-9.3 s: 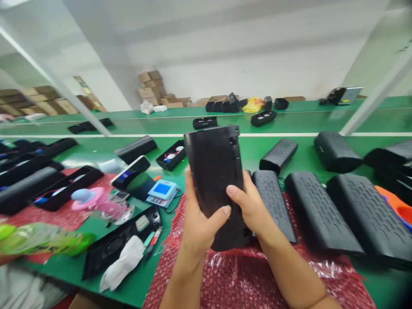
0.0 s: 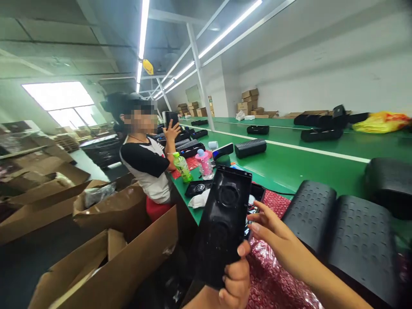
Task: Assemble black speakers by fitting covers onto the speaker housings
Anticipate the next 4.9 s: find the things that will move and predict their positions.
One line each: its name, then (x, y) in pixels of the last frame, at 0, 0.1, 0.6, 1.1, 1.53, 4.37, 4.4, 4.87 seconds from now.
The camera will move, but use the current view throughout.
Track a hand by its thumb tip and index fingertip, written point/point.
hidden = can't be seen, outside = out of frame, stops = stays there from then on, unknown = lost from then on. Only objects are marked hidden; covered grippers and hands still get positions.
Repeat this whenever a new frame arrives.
black speaker cover: (224, 225) (239, 233) (207, 215) (247, 203) (249, 204) stops
left hand: (242, 242)/(240, 262) (260, 260)/(251, 281) (188, 221)/(233, 229) (249, 218)/(231, 187) (250, 214)/(235, 189) (265, 202)/(253, 176) (267, 208)/(256, 180) (264, 221)/(254, 187)
right hand: (251, 220)/(249, 202) (255, 211)/(248, 202) (269, 207)/(270, 190) (388, 207)/(384, 183) outside unknown

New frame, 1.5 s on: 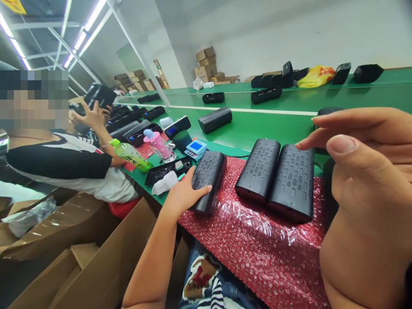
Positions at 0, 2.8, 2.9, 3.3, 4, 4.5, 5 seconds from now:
black speaker housing with drivers: (210, 194) (210, 194) (210, 194) (210, 194) (194, 188) (190, 203) (184, 195)
black speaker cover: (208, 177) (209, 179) (209, 179) (209, 179) (203, 176) (208, 190) (202, 189)
left hand: (209, 186)/(193, 167) (221, 171)/(207, 149) (224, 175)/(212, 152) (224, 187)/(213, 159) (204, 186)/(193, 157) (194, 212)/(176, 172) (180, 208)/(173, 181)

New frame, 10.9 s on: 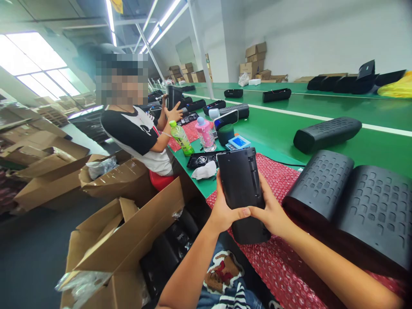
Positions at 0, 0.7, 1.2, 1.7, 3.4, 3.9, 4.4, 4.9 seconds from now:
black speaker housing with drivers: (243, 196) (245, 194) (266, 199) (273, 200) hidden (255, 169) (254, 169) (251, 167)
black speaker cover: (260, 191) (263, 190) (290, 191) (299, 195) hidden (264, 166) (264, 168) (263, 170)
black assembled speaker: (319, 186) (319, 186) (319, 186) (319, 186) (319, 186) (319, 186) (309, 177) (301, 177)
left hand: (251, 210)/(218, 170) (254, 208)/(221, 168) (272, 233)/(238, 175) (279, 229)/(246, 172) unknown
right hand: (245, 205)/(254, 168) (247, 205)/(254, 167) (272, 192)/(286, 164) (292, 181)/(300, 163) (281, 206)/(270, 194) (316, 171)/(317, 172) (299, 174)/(304, 168) (293, 165)/(328, 167)

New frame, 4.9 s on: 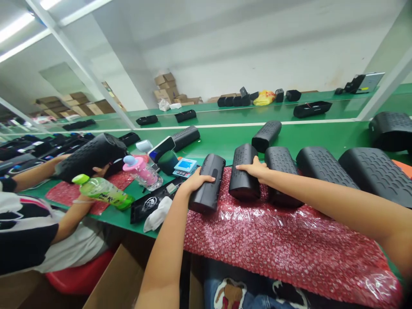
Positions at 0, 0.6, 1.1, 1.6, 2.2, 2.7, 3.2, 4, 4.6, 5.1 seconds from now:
black speaker housing with drivers: (207, 185) (205, 203) (215, 216) (214, 220) (214, 219) (214, 219) (214, 219) (216, 222) (216, 222) (214, 217)
black speaker cover: (218, 182) (218, 198) (230, 210) (227, 213) stops
black assembled speaker: (245, 173) (247, 188) (243, 197) stops
left hand: (215, 178)/(206, 168) (204, 195)/(203, 191) (216, 209)/(204, 197) (215, 208)/(200, 202) (214, 207)/(199, 202) (215, 207)/(199, 202) (215, 208)/(200, 202) (217, 214)/(202, 202) (217, 213)/(201, 203) (218, 211)/(200, 202)
right hand: (236, 167)/(255, 158) (234, 190)/(245, 162) (245, 196)/(242, 181) (240, 194)/(235, 181) (240, 191)/(233, 177) (240, 191)/(235, 181) (238, 193)/(235, 181) (236, 197)/(234, 187) (236, 196)/(234, 187) (238, 194)/(234, 184)

